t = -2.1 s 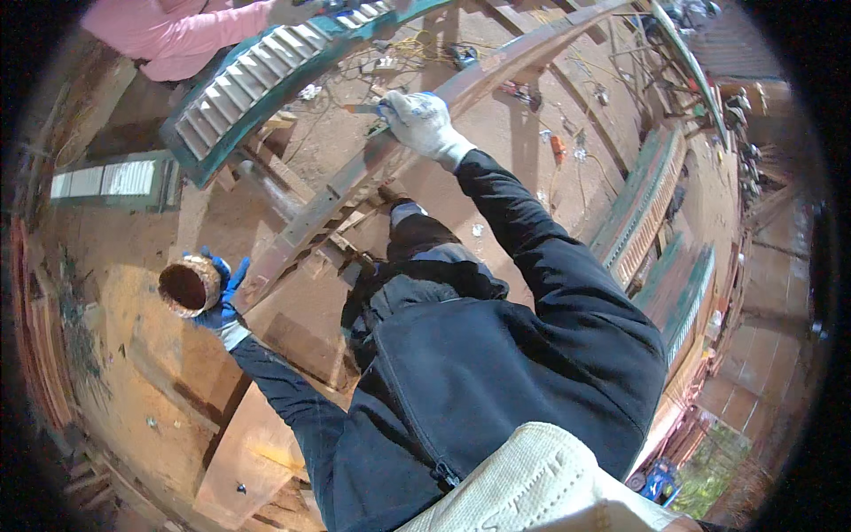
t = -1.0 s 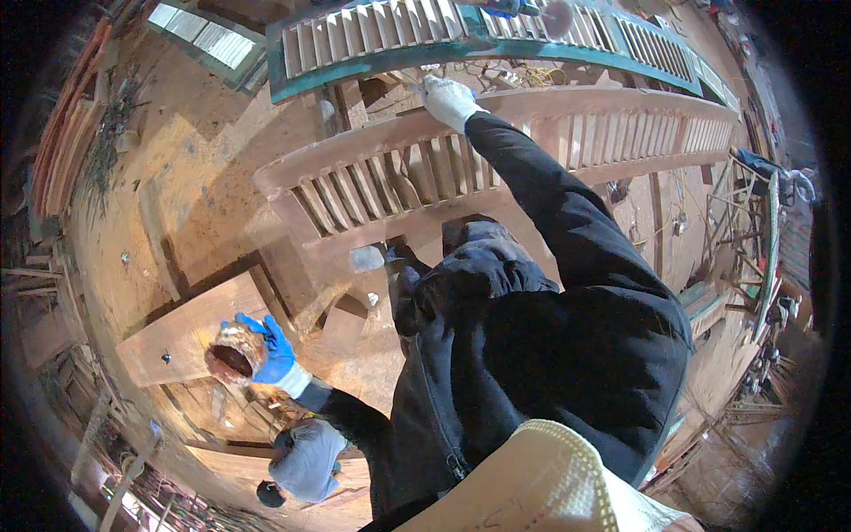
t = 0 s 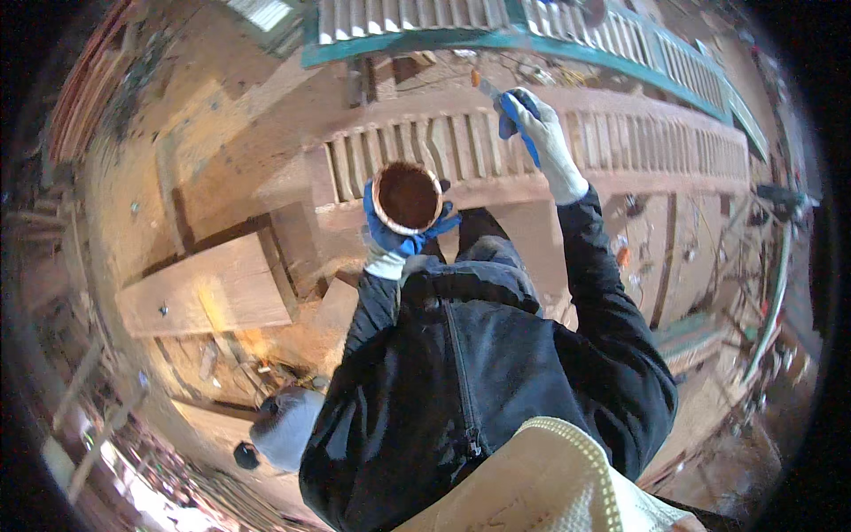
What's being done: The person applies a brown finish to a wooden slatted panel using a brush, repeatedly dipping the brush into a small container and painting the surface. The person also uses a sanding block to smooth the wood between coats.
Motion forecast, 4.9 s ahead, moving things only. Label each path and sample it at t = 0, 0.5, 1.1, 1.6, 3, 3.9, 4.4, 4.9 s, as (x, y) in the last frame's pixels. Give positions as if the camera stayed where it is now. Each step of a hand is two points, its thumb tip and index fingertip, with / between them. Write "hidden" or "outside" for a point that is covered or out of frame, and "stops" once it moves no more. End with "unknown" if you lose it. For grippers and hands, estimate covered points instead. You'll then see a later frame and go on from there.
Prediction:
small round container of brown finish: (407, 198) (533, 265) (611, 339) (662, 306) (695, 199) (650, 165) hidden hidden
narrow metal applicator blade: (488, 89) (557, 274) hidden hidden hidden hidden hidden hidden
louvered wooden shutter panel with one brown face: (512, 149) (512, 149) (512, 149) (512, 149) (631, 129) (640, 146) (646, 145) (622, 154)
left hand: (365, 186)/(416, 169) (520, 265)/(551, 248) (618, 301)/(630, 331) (674, 279)/(673, 300) (728, 191)/(729, 168) (731, 201)/(733, 174) (727, 192)/(730, 172) (694, 224)/(689, 212)
right hand: (508, 102)/(501, 110) (563, 302)/(572, 288) (630, 361)/(637, 359) (682, 321)/(691, 318) (698, 205)/(697, 203) (656, 168)/(652, 168) (730, 189)/(723, 184) (732, 198)/(725, 198)

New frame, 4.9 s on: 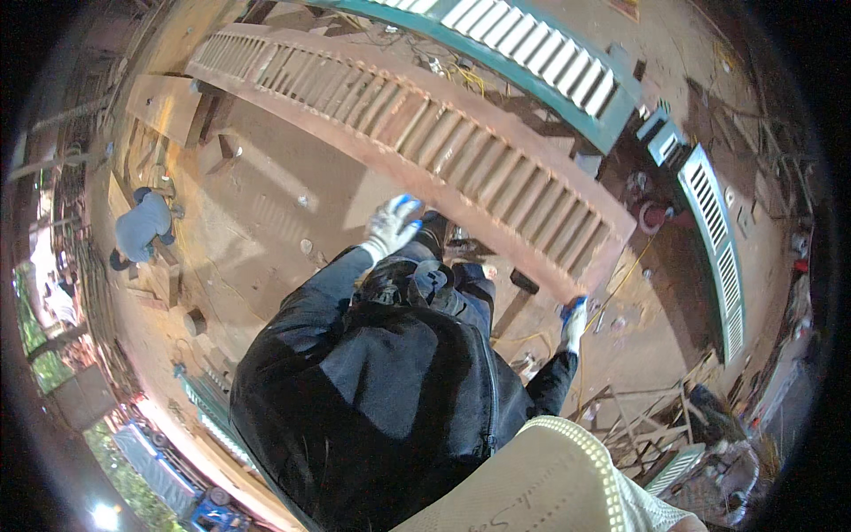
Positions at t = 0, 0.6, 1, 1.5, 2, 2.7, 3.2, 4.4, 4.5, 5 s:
louvered wooden shutter panel with one brown face: (406, 126) (373, 111) (390, 118) (364, 103) (320, 89) (309, 90) (285, 76) (328, 78) (330, 88) (347, 106)
left hand: (417, 226)/(415, 203) (329, 132)/(348, 125) (336, 124)/(356, 127) (290, 137)/(312, 142) (284, 102)/(294, 103) (270, 110)/(280, 111) (256, 76)/(266, 81) (282, 104)/(306, 99) (282, 114)/(305, 108) (259, 91)/(278, 94)
right hand: (585, 297)/(574, 291) (517, 263)/(545, 256) (484, 258)/(526, 253) (386, 204)/(402, 172) (374, 144)/(369, 122) (363, 162)/(367, 129) (348, 125)/(364, 94) (423, 72)/(439, 75) (420, 90)/(437, 93) (397, 118)/(423, 127)

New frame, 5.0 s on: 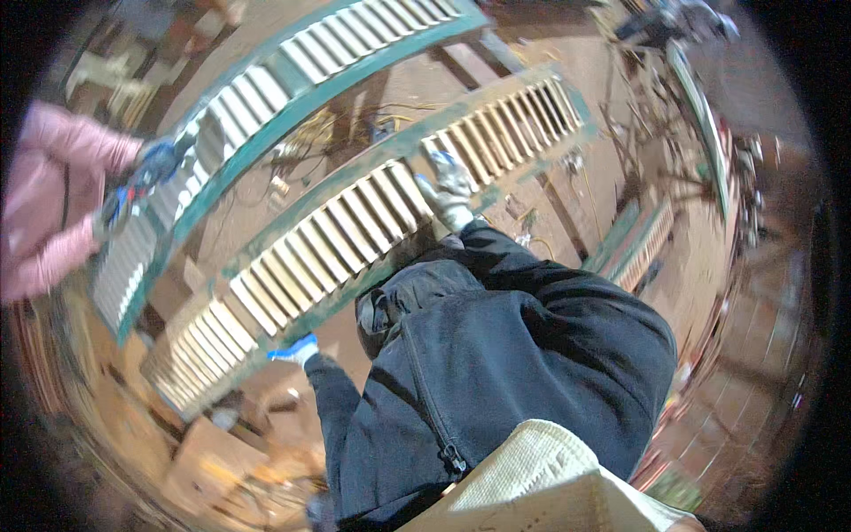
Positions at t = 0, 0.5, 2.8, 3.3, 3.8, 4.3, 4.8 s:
louvered wooden shutter panel with one brown face: (348, 237) (336, 228) hidden hidden (230, 333) stops
blue-grey electric sander: (386, 138) (386, 138) (386, 138) (384, 120) (401, 163) (404, 321) (370, 442)
right hand: (421, 176)/(440, 156) (473, 167)/(462, 168) (427, 182)/(432, 169) (372, 143)/(374, 140) (408, 159)/(403, 161) (408, 323)/(403, 311) (445, 484)/(418, 480)

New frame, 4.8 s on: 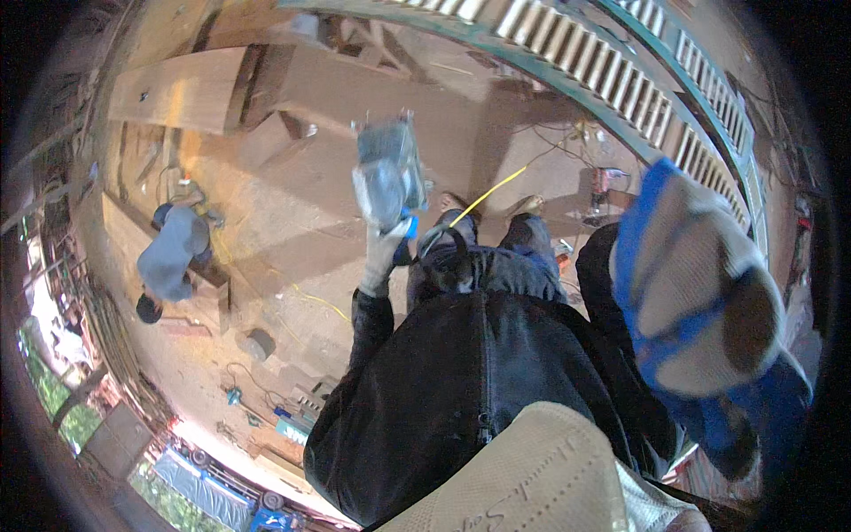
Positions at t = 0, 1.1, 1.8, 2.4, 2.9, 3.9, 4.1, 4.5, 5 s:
blue-grey electric sander: (388, 176) (390, 27) (336, 9) (380, 19) (362, 40) (457, 109) (482, 167) (497, 256) (612, 251)
left hand: (408, 223)/(408, 215) (413, 52)/(404, 55) outside outside (353, 0)/(356, 0) (413, 60)/(423, 59) (420, 119)/(442, 121) (518, 225)/(517, 217) (636, 271)/(627, 256)
right hand: (624, 201)/(625, 147) (405, 40)/(414, 7) (349, 16)/outside (386, 35)/(398, 15) (378, 35)/(387, 22) (440, 96)/(439, 101) (489, 175)/(483, 171) (511, 274)/(507, 269) (623, 266)/(617, 263)

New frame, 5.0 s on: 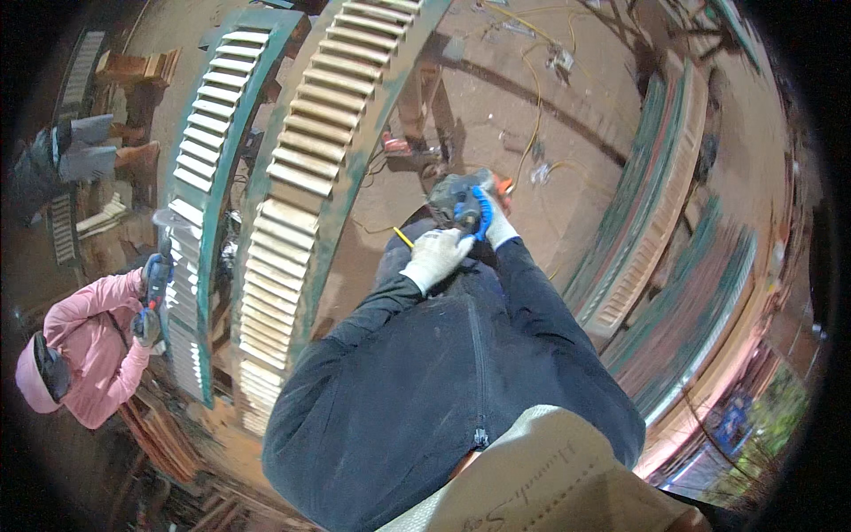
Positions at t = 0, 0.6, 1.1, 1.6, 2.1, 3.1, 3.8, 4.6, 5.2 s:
small round container of brown finish: hidden hidden (410, 74) (414, 90) (416, 22) (498, 139) (480, 378) (319, 429) (284, 448)
narrow metal applicator blade: hidden hidden hidden hidden hidden hidden (462, 412) (307, 456) (290, 481)
blue-grey electric sander: (460, 203) (426, 174) (403, 157) (403, 157) (403, 157) (403, 157) hidden hidden hidden
left hand: (467, 239)/(452, 241) (420, 168)/(418, 180) (446, 188)/(451, 204) (465, 192)/(472, 208) (440, 200)/(445, 212) (475, 198)/(473, 158) (478, 399)/(453, 376) (331, 442)/(309, 422) (292, 454)/(279, 444)
right hand: (477, 189)/(475, 193) (489, 60)/(495, 67) (429, 64)/(435, 65) (424, 89)/(427, 88) (431, 26)/(439, 28) (524, 91)/(526, 87) (454, 400)/(435, 400) (306, 454)/(298, 452) (278, 476)/(273, 473)

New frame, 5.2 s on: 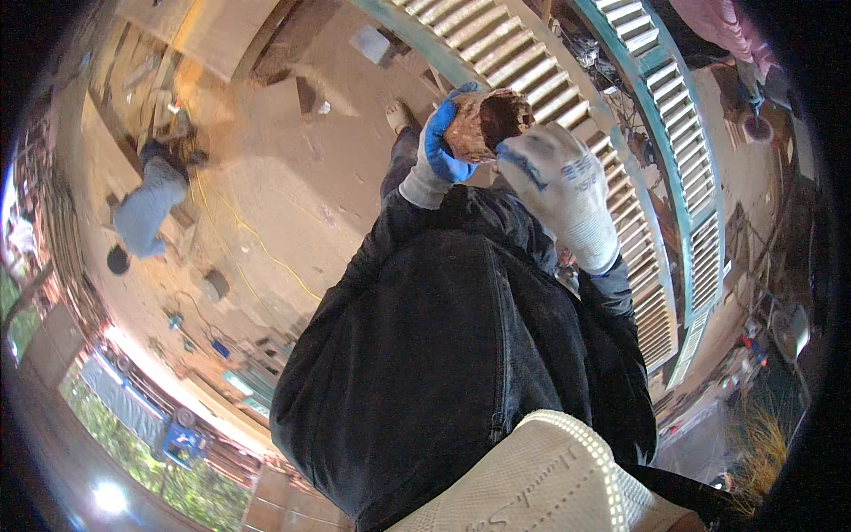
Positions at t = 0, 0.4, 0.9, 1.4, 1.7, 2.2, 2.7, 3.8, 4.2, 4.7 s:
small round container of brown finish: (488, 125) (411, 67) (383, 63) (399, 60) (408, 60) (417, 59) (428, 63) (425, 58) stops
narrow metal applicator blade: (485, 178) (386, 58) (400, 61) (412, 64) (419, 66) (448, 48) (475, 48) (493, 54) hidden hidden
left hand: (436, 100)/(472, 89) (367, 51)/(399, 35) (322, 40)/(382, 24) (349, 33)/(395, 14) (360, 39)/(403, 24) (372, 36)/(408, 24) (387, 36)/(421, 25) (380, 32)/(419, 26) (387, 28)/(416, 21) (391, 31)/(416, 21)
right hand: (513, 160)/(518, 140) (413, 70)/(428, 49) (397, 66)/(388, 38) (437, 91)/(420, 60) (438, 81)/(447, 53) (459, 52)/(489, 40) (504, 42)/(517, 36) (526, 48)/(527, 36) (476, 41)/(463, 20) (476, 74)/(452, 68)

